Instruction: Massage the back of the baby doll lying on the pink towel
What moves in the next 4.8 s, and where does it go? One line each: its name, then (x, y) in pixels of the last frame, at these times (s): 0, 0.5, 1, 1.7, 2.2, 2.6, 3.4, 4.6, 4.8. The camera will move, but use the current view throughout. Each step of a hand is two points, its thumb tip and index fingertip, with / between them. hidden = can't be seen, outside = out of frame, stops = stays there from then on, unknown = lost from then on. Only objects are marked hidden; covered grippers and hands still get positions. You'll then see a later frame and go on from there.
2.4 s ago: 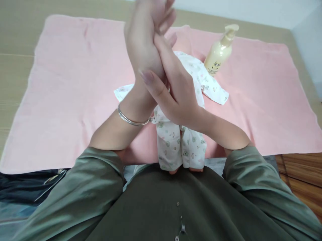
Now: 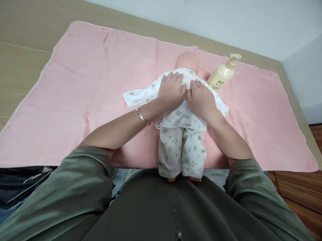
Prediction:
right hand: (188, 89)/(190, 80) (188, 90)/(193, 90) (187, 86)/(189, 90) (186, 82)/(190, 84) (186, 82)/(190, 86) (186, 83)/(190, 82) (187, 83)/(191, 80) (188, 81)/(192, 86) (186, 86)/(189, 89)

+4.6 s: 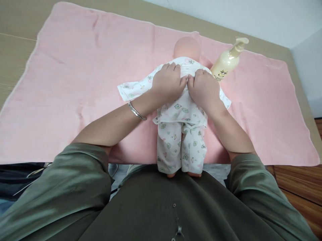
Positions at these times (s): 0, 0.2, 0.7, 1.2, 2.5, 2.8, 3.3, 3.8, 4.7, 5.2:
right hand: (187, 71)/(192, 77) (185, 77)/(189, 81) (185, 77)/(188, 79) (185, 77)/(190, 74) (187, 74)/(192, 80) (187, 75)/(192, 82) (189, 75)/(192, 80) (190, 77)/(192, 84) (188, 78)/(192, 83) (189, 79)/(190, 71)

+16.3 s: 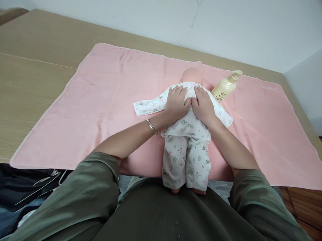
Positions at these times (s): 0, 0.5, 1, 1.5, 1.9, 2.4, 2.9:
right hand: (193, 98)/(192, 88) (192, 99)/(192, 88) (190, 97)/(192, 88) (193, 96)/(191, 87) (193, 101)/(190, 94) (194, 102)/(195, 106) (191, 101)/(192, 92)

